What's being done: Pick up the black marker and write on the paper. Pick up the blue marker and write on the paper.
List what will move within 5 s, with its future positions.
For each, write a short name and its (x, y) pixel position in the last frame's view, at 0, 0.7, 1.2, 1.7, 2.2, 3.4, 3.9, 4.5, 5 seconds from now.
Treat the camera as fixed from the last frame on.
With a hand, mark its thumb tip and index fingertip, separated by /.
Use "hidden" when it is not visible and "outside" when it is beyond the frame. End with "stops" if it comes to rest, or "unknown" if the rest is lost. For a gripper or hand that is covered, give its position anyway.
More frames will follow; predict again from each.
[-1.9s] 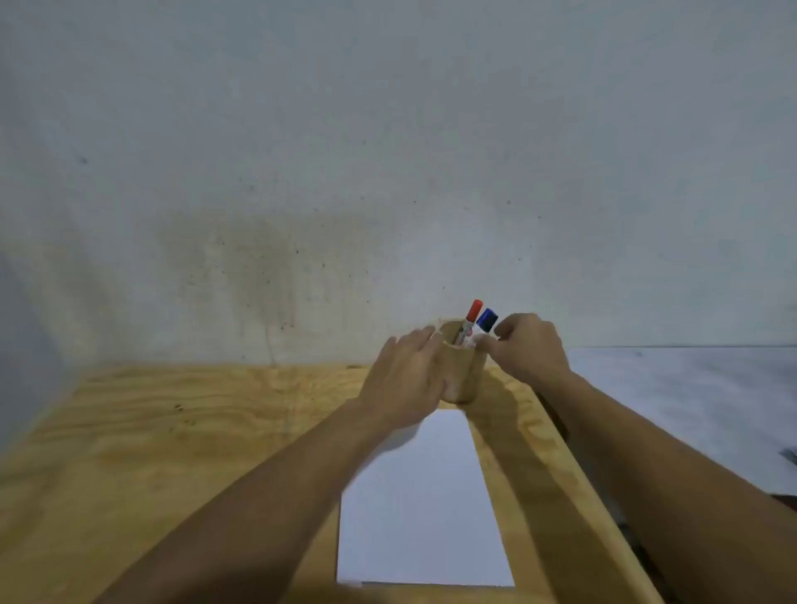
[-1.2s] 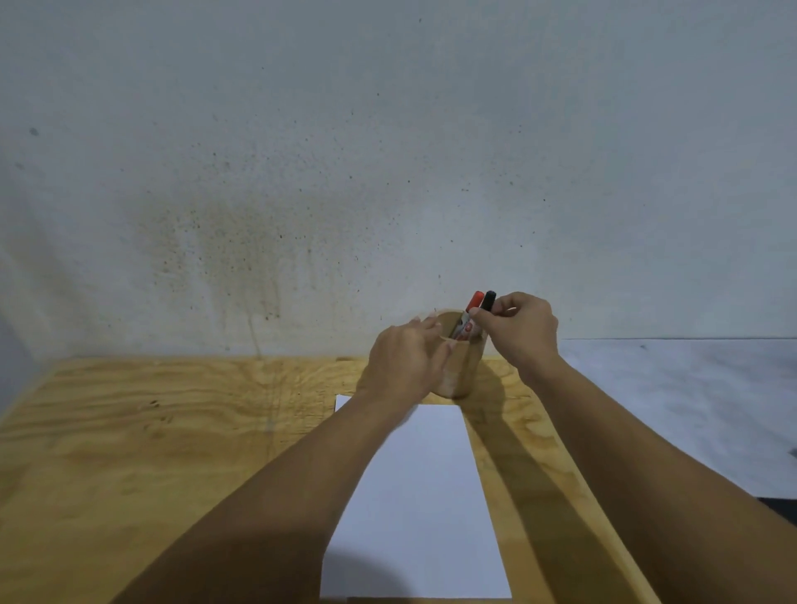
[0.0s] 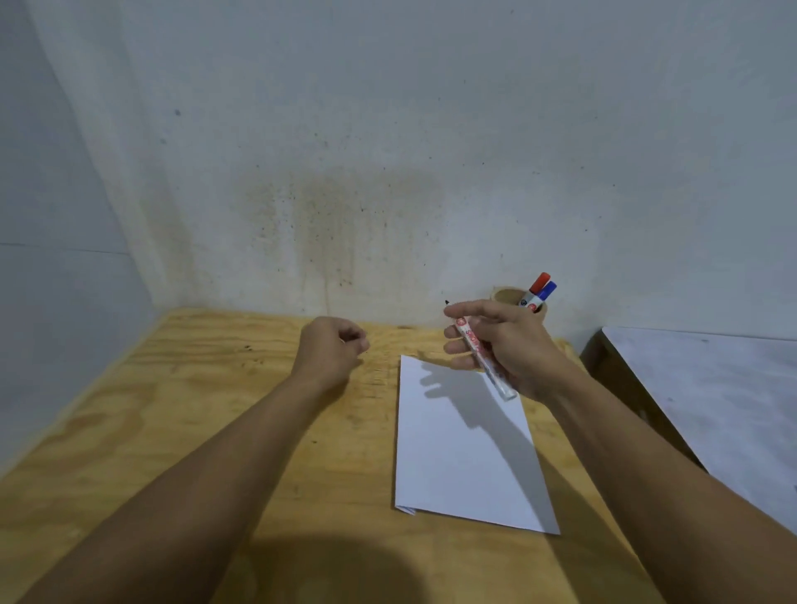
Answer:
black marker: (486, 356) (467, 325) (449, 340) (447, 342) (450, 342) (497, 319) (553, 290) (544, 289) (527, 303)
black marker cap: (418, 316) (358, 365) (358, 365) (358, 365) (358, 365) (431, 335) (493, 307) (566, 267) (533, 295)
left hand: (365, 340)/(369, 341) (417, 408)/(409, 385) (419, 414)/(407, 381) (418, 413)/(406, 381) (419, 413)/(406, 381) (422, 342)/(429, 335) (484, 317)/(473, 310) (492, 340)/(506, 313) (481, 343)/(502, 306)
right hand: (475, 326)/(449, 319) (430, 336)/(431, 339) (418, 359)/(420, 359) (418, 359)/(418, 361) (419, 359)/(420, 363) (464, 320)/(468, 320) (522, 286)/(509, 302) (535, 277)/(552, 264) (528, 307)/(546, 285)

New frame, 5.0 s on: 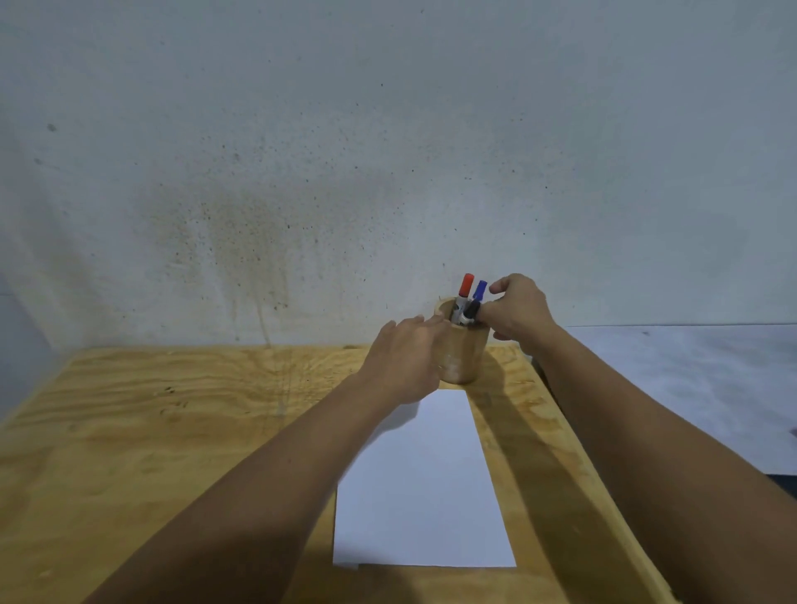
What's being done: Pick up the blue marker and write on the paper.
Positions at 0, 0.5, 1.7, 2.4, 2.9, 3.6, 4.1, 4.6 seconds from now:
blue marker: (477, 298) (465, 301) (415, 298) (432, 336) (396, 360) (393, 364) stops
blue marker cap: (479, 290) (467, 287) (384, 286) (304, 389) stops
left hand: (426, 361)/(445, 320) (427, 360)/(450, 322) (392, 283)/(394, 288) (310, 395)/(300, 368) (360, 440)/(345, 424) (357, 434)/(346, 413) stops
right hand: (474, 317)/(490, 293) (470, 306)/(471, 294) (428, 307)/(428, 304) (400, 340)/(394, 323) (361, 380)/(373, 379) (364, 381)/(368, 381) stops

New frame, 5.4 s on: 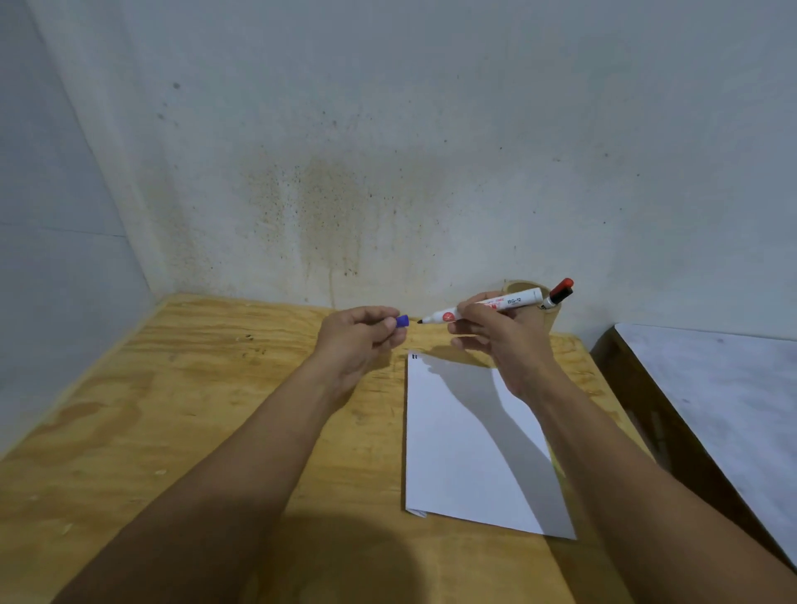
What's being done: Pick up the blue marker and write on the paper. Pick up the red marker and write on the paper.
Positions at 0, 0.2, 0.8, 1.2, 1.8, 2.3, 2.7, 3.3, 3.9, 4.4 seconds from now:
blue marker: (483, 308) (498, 305) (562, 266) (577, 273) (555, 290) stops
red marker: (560, 288) (560, 288) (560, 288) (560, 288) (591, 255) (630, 215) (566, 297) (537, 326) (519, 288) (477, 325)
blue marker cap: (401, 321) (422, 319) (496, 290) (613, 233) (564, 282) stops
red marker cap: (563, 285) (563, 285) (563, 285) (563, 285) (590, 223) (624, 145) (511, 262) (383, 313) (361, 349) (360, 350)
left hand: (393, 327)/(397, 319) (412, 326)/(418, 317) (484, 293)/(475, 287) (511, 327)/(516, 291) (497, 341)/(520, 301) (521, 324)/(540, 288) (502, 260)/(508, 251) (386, 312)/(388, 318) (370, 353)/(359, 318) (424, 395)/(410, 374)
right hand: (460, 307)/(466, 307) (467, 304)/(474, 303) (516, 265)/(506, 279) (560, 247)/(577, 248) (552, 291)/(564, 299) (630, 144)/(602, 158) (530, 274)/(532, 261) (512, 292)/(496, 300) (484, 300)/(469, 308) (440, 346)/(446, 342)

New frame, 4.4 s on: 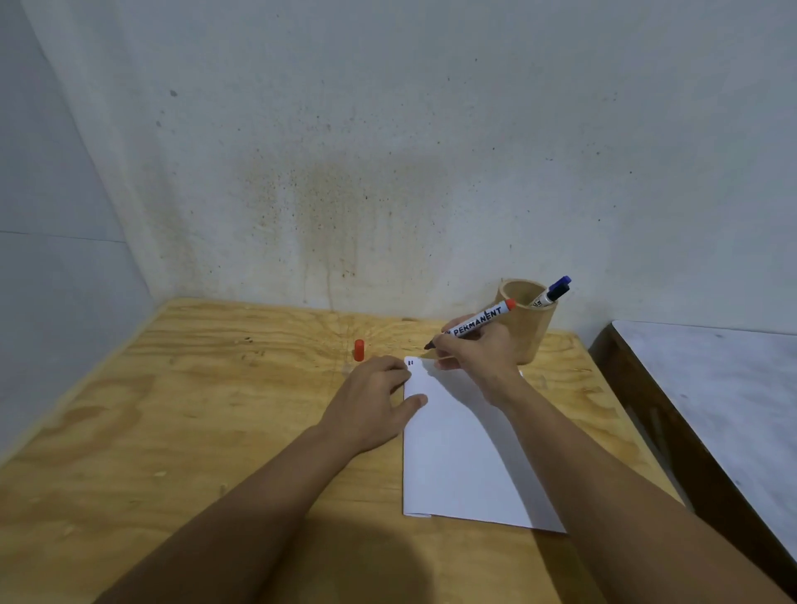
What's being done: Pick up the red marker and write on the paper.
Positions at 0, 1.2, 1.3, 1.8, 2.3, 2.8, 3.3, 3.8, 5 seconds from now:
red marker: (474, 323) (459, 339) (460, 339) (459, 340) (511, 319) (510, 284) (531, 282) (619, 224) (525, 283)
red marker cap: (359, 350) (359, 350) (359, 350) (359, 350) (385, 332) (416, 310) (464, 303) (568, 274) (533, 267)
left hand: (422, 393)/(409, 372) (425, 391)/(410, 367) (425, 392)/(410, 367) (425, 390)/(410, 366) (388, 352)/(382, 332) (410, 319)/(414, 308) (460, 309)/(466, 304) (524, 303)/(493, 281) (505, 343)/(514, 289)
right hand: (438, 344)/(444, 340) (426, 353)/(430, 352) (426, 353)/(430, 352) (428, 358)/(431, 357) (469, 327)/(472, 327) (491, 287)/(492, 286) (509, 282)/(507, 288) (580, 239)/(568, 257) (537, 249)/(538, 255)

